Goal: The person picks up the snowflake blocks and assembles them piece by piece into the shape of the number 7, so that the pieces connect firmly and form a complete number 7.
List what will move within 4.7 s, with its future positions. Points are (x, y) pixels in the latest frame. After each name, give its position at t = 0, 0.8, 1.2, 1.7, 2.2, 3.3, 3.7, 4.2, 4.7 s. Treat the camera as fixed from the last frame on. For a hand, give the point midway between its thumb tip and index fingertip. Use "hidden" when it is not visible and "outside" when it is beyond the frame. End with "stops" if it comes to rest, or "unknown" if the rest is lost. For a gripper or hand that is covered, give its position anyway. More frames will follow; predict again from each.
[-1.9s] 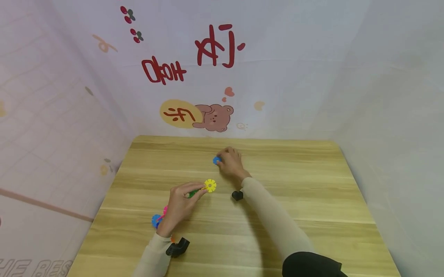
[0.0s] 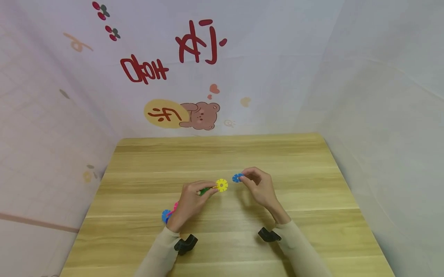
blue snowflake block: (237, 178) (238, 182) (238, 183) (238, 186) (238, 186) (241, 205) (240, 213) (241, 207) (256, 196)
multicolored snowflake block chain: (203, 192) (210, 191) (210, 191) (210, 193) (211, 193) (212, 199) (213, 200) (218, 192) (242, 170)
left hand: (217, 190) (225, 190) (225, 191) (226, 192) (227, 192) (228, 203) (229, 207) (227, 197) (215, 187)
right hand: (241, 178) (241, 183) (241, 185) (242, 187) (241, 188) (233, 203) (231, 209) (234, 204) (252, 189)

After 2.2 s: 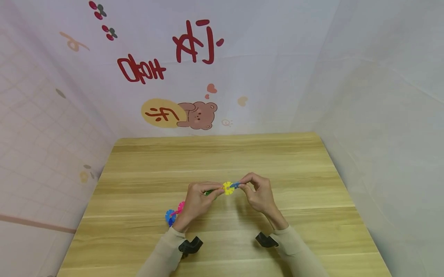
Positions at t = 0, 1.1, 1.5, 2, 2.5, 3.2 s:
blue snowflake block: (235, 185) (239, 204) (237, 211) (238, 206) (253, 195) (256, 189)
multicolored snowflake block chain: (208, 192) (210, 198) (211, 199) (216, 191) (239, 169) (249, 167)
left hand: (224, 191) (226, 202) (226, 206) (224, 196) (212, 186) (208, 191)
right hand: (239, 187) (231, 202) (229, 208) (231, 203) (249, 188) (255, 183)

